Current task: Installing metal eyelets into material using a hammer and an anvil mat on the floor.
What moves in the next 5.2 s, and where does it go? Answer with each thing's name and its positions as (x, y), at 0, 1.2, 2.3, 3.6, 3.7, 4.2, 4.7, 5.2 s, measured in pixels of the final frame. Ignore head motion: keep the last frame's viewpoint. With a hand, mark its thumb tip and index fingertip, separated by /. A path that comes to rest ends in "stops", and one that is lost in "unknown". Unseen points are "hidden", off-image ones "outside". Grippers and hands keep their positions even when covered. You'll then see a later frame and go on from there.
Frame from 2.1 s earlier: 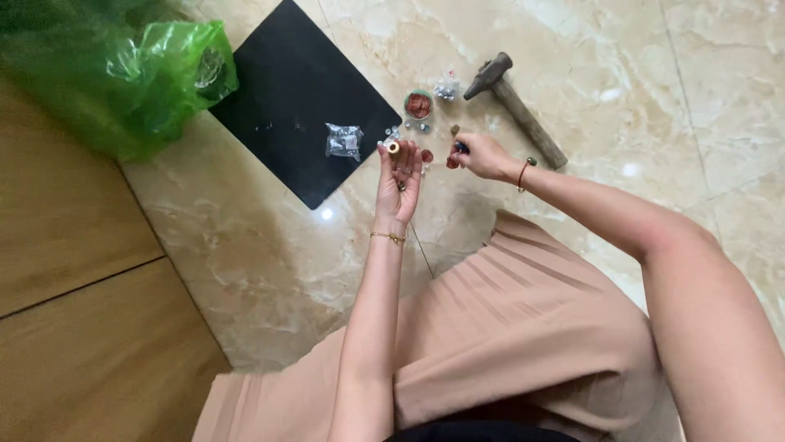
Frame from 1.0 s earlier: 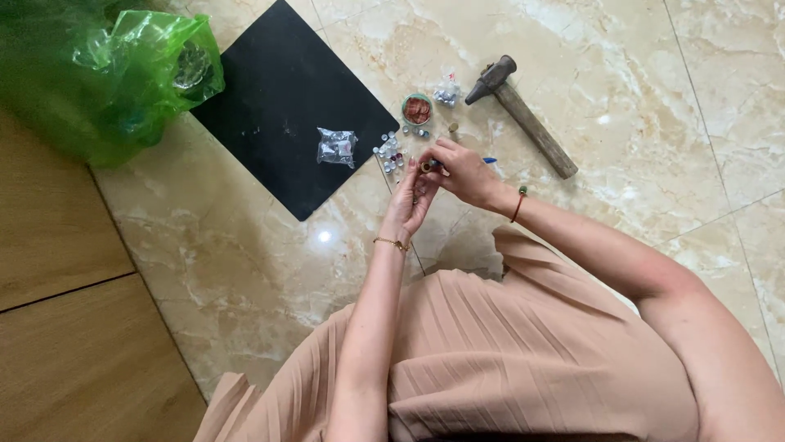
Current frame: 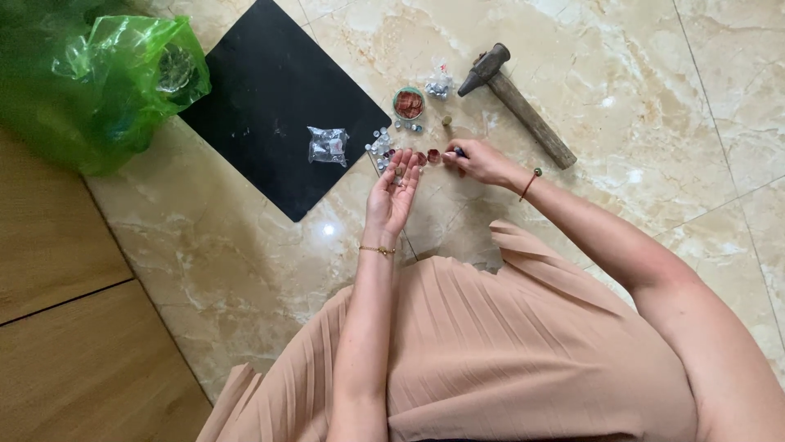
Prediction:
blue pen: (460, 152) (454, 160) (432, 165) (465, 155) (463, 154) (464, 157) (452, 139) (452, 159)
hollow brass die: (450, 162) hidden hidden (450, 170) (448, 169) (447, 175) (443, 173) (426, 178)
left hand: (391, 169)/(400, 153) (368, 163)/(399, 147) (366, 180)/(365, 154) (381, 192)/(376, 177) (407, 190)/(403, 175) (438, 172)/(441, 160) (447, 181)/(441, 161) (429, 183)/(425, 169)
right hand: (445, 158)/(450, 160) (416, 167)/(415, 155) (400, 163)/(401, 156) (447, 164)/(454, 161) (446, 162)/(454, 160) (448, 166)/(448, 162) (454, 141)/(452, 137) (448, 167)/(449, 148)

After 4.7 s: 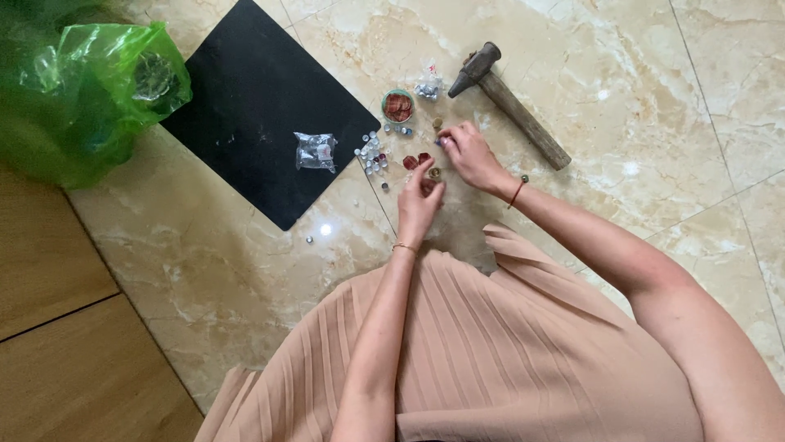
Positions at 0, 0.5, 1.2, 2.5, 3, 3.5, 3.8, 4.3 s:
blue pen: (442, 142) (441, 164) hidden (456, 150) stops
hollow brass die: (434, 176) (417, 180) (417, 173) (395, 202) (403, 190) (411, 178) (418, 178) (418, 177)
red fabric circle: (424, 158) (424, 158) (427, 154) hidden hidden (420, 172) stops
left hand: (439, 183)/(432, 163) (420, 186)/(416, 172) (410, 183)/(403, 168) (404, 195)/(398, 186) (398, 194)/(394, 186) (415, 182)/(409, 171) (413, 175)/(412, 165) (413, 174)/(413, 167)
right hand: (445, 142)/(443, 137) (440, 169)/(440, 150) (430, 154)/(435, 150) (394, 162)/(394, 158) (390, 159)/(395, 157) (417, 162)/(418, 159) (421, 176)/(425, 169) (417, 175)/(422, 170)

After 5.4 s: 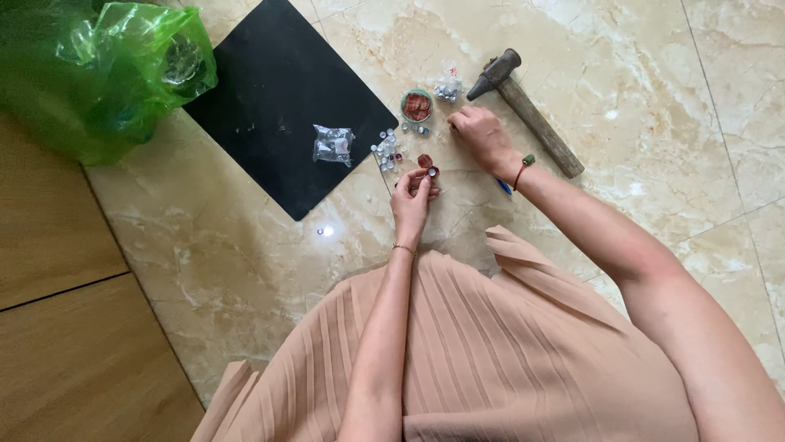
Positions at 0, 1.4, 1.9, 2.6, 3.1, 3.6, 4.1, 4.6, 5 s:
right hand: (456, 127)/(452, 121) (438, 174)/(436, 167) (435, 177)/(434, 171) (435, 177)/(433, 171) (441, 141)/(440, 132) (439, 165)/(443, 159) (431, 180)/(433, 173) (430, 173)/(440, 168) (439, 153)/(444, 161)

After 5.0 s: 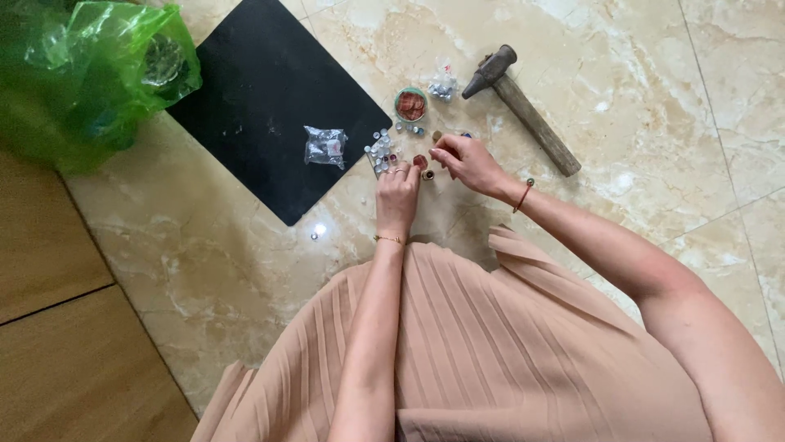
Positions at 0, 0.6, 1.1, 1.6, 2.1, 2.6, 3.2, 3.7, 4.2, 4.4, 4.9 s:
hammer with wooden handle: (524, 109) (524, 109) (524, 109) (524, 109) (524, 109) (524, 109) (524, 109) (520, 113) (514, 142) (476, 182) (456, 180)
hollow brass die: (428, 176) hidden hidden hidden (430, 174) (424, 171) (419, 172) (421, 167) (424, 159) (421, 163) (416, 169)
solid brass punch: (437, 136) (437, 136) (437, 136) (437, 136) (437, 136) (434, 155) (424, 169) (424, 167) (424, 159) hidden hidden
left hand: (417, 173)/(415, 170) (425, 170)/(424, 173) (424, 172)/(422, 173) (423, 172)/(422, 172) (427, 182)/(421, 170) (426, 176)/(423, 164) (424, 173)/(419, 162) stops
right hand: (433, 151)/(437, 159) (435, 167)/(432, 169) (436, 170)/(430, 170) (433, 172)/(431, 171) (437, 157)/(435, 151) (432, 161)/(431, 155) (424, 165)/(429, 164) (483, 117)/(494, 92) (490, 121)/(497, 122) (456, 172)/(469, 168) (448, 177)/(461, 166)

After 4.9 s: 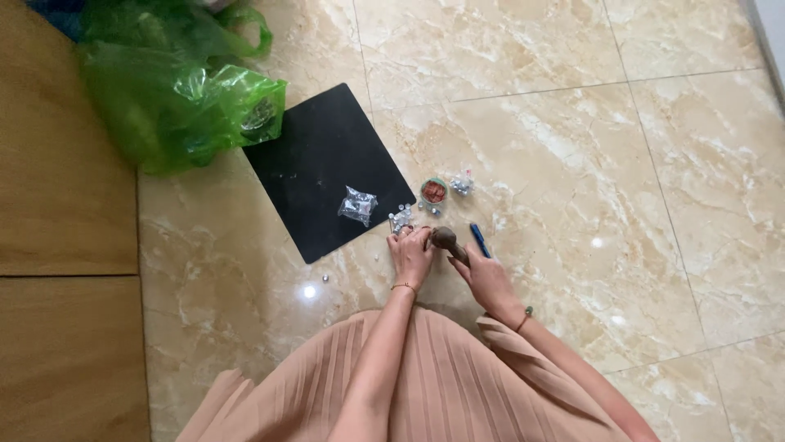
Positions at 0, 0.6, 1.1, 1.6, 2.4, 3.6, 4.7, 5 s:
hammer with wooden handle: (464, 258) (468, 255) (515, 226) (535, 241) stops
hollow brass die: (429, 243) (434, 240) (436, 239) (433, 248) (441, 247) (449, 255) (437, 259) (431, 251)
solid brass punch: hidden hidden (439, 235) (436, 245) (466, 248) (465, 248) hidden hidden
left hand: (437, 241)/(434, 234) (440, 242)/(436, 232) (438, 242)/(436, 234) (437, 250)/(434, 241) (442, 253)/(437, 242) (441, 247)/(447, 248) (437, 263)/(433, 253) (430, 257)/(426, 246)
right hand: (457, 255)/(469, 248) (457, 254)/(470, 251) (503, 225)/(517, 224) (501, 236)/(514, 224) (462, 252)/(468, 244) (465, 262)/(469, 255) (434, 241)/(438, 231) (439, 247)/(444, 240)

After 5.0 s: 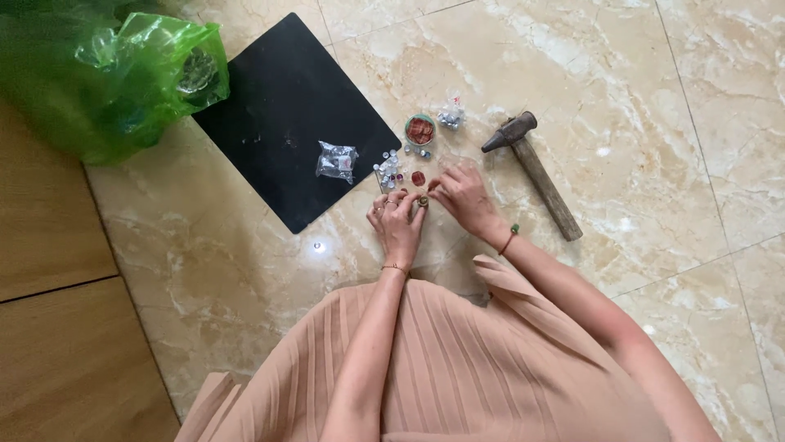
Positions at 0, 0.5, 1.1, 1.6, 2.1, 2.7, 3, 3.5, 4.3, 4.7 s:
red fabric circle: (418, 178) (418, 178) (418, 178) (417, 177) (424, 197) stops
silver metal cap: (424, 153) (424, 153) (424, 153) (424, 153) (424, 153) (424, 153) (426, 153) (425, 194) stops
right hand: (431, 196)/(435, 188) (424, 203)/(424, 196) (445, 211)/(426, 192) (424, 174)/(426, 170) (431, 197)/(435, 195) (431, 162)/(436, 150) (431, 159)/(434, 153) (428, 200)/(430, 191) (463, 183)/(460, 176) (459, 195)/(463, 186)

